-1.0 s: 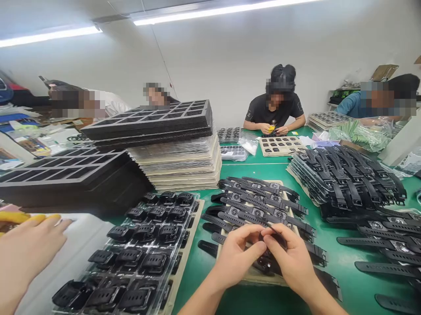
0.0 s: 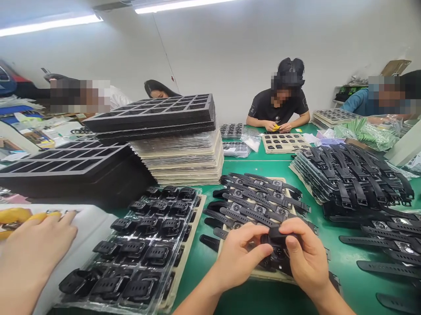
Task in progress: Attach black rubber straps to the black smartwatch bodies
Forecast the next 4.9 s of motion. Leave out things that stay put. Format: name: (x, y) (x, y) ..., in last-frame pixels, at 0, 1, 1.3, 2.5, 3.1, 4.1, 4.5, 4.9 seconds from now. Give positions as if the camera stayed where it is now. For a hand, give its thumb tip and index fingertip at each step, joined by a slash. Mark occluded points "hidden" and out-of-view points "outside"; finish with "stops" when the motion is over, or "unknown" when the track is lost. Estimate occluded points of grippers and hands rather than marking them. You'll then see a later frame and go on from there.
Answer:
black smartwatch with rubber strap: (277, 245) (273, 239) (279, 233) (268, 237) (267, 238) (272, 243) (271, 248) (252, 254)
left hand: (270, 248)/(274, 236) (277, 243)/(266, 223) (281, 232)/(274, 220) (269, 229)/(266, 223) (272, 232)/(268, 221) (271, 241)/(273, 231) (263, 243)/(271, 241) (204, 255)/(215, 253)
right hand: (287, 236)/(278, 235) (281, 226)/(274, 222) (286, 225)/(280, 217) (275, 228)/(271, 228) (274, 228)/(266, 221) (271, 230)/(266, 226) (267, 232)/(267, 234) (242, 246)/(240, 244)

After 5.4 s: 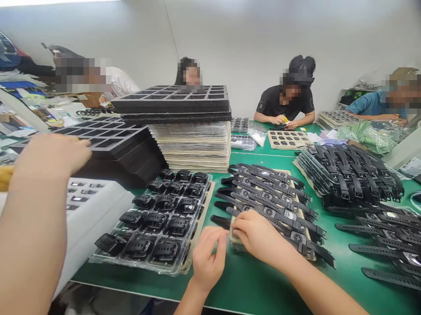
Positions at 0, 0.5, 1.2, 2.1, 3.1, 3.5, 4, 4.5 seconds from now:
black smartwatch with rubber strap: (239, 233) (244, 225) stops
black smartwatch with rubber strap: (246, 209) (246, 209) (278, 184) (287, 224) (282, 221) (279, 219) (282, 221) (280, 224)
left hand: (221, 236)/(230, 237) (241, 226)/(249, 225) (290, 182)/(281, 182) (282, 217)/(277, 228) (287, 220)/(290, 209) (275, 205)/(281, 203) (292, 221)/(294, 209) (290, 214)/(292, 212)
right hand: (236, 230)/(230, 231) (290, 241)/(293, 248) (315, 228)/(306, 225) (304, 211)/(303, 231) (292, 208)/(287, 222) (294, 203)/(287, 223) (288, 203)/(275, 210) (290, 206)/(276, 199)

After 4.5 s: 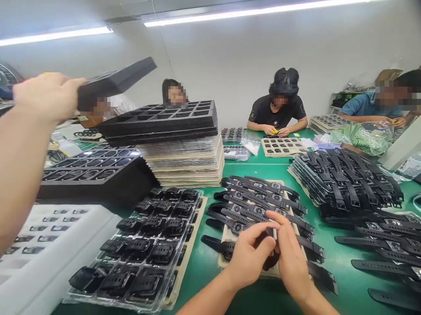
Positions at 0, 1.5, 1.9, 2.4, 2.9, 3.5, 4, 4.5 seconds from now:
black smartwatch with rubber strap: (272, 245) (275, 242) (275, 242) (276, 241) (275, 229) (283, 224) (274, 228) (276, 229)
left hand: (277, 238)/(283, 231) (282, 213)/(289, 234) (281, 216)/(290, 236) (282, 218)/(290, 237) (284, 216)/(285, 222) (277, 231)/(288, 224) (273, 219)/(278, 221) (271, 212)/(268, 210)
right hand: (279, 226)/(266, 218) (290, 177)/(287, 180) (288, 178)/(285, 181) (290, 176)/(286, 180) (293, 179)/(287, 175) (289, 211)/(281, 212) (273, 225)/(268, 212) (269, 235)/(265, 213)

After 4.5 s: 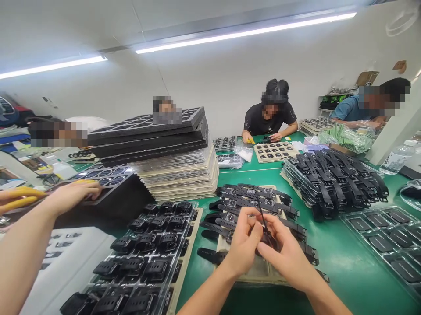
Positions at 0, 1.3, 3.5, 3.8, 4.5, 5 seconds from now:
black smartwatch with rubber strap: (266, 234) (274, 227) (254, 199) (258, 203) (259, 200) (263, 200)
left hand: (257, 218)/(258, 216) (272, 228)/(274, 218) unknown
right hand: (259, 240)/(255, 219) (275, 224)/(271, 223) (266, 197)/(252, 189) (274, 196)/(261, 195) (271, 195)/(261, 197) (272, 191)/(269, 191)

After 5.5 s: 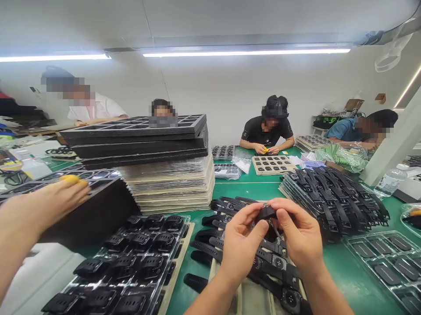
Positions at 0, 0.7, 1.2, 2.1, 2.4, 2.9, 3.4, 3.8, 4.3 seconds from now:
black smartwatch with rubber strap: (269, 221) (266, 223) (264, 222) (260, 221) (258, 222) (271, 225) (274, 239) (287, 237) (255, 297)
left hand: (269, 218)/(264, 205) (268, 224)/(264, 211) (269, 226)/(264, 213) (266, 223)/(263, 210) (262, 218)/(262, 206) (258, 227)/(269, 216) (262, 235)/(269, 232) (244, 225)/(252, 227) (222, 228)/(230, 233)
right hand: (275, 211)/(270, 210) (273, 213)/(266, 212) (269, 219)/(267, 216) (267, 213)/(263, 208) (262, 214)/(253, 206) (256, 225)/(255, 211) (265, 228)/(263, 229) (280, 230)/(274, 226) (251, 304)/(248, 301)

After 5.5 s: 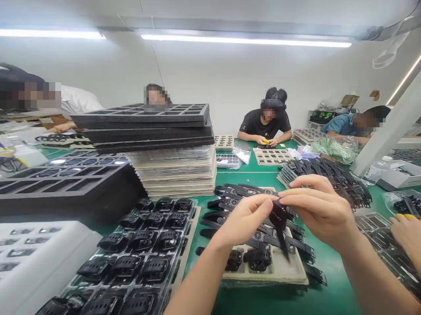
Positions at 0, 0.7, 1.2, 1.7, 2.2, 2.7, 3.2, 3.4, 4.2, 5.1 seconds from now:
black smartwatch with rubber strap: (279, 217) (274, 197) (275, 202) (269, 204) (267, 206) (268, 206) (268, 209) (272, 219) (278, 231) (269, 203)
left hand: (277, 201)/(288, 207) (263, 185)/(266, 200) (271, 207)/(270, 193) (271, 203)/(273, 193) (255, 182)/(265, 182) (267, 193)/(274, 189) (274, 197)/(277, 201) (275, 197)/(271, 214) (288, 205)/(294, 228) (272, 201)/(273, 195)
right hand: (291, 197)/(278, 203) (281, 180)/(277, 186) (277, 184)/(283, 203) (273, 186)/(279, 205) (280, 190)/(269, 203) (272, 189)/(260, 201) (271, 190)/(258, 189) (270, 193)/(264, 198) (289, 176)/(285, 183) (272, 191)/(269, 199)

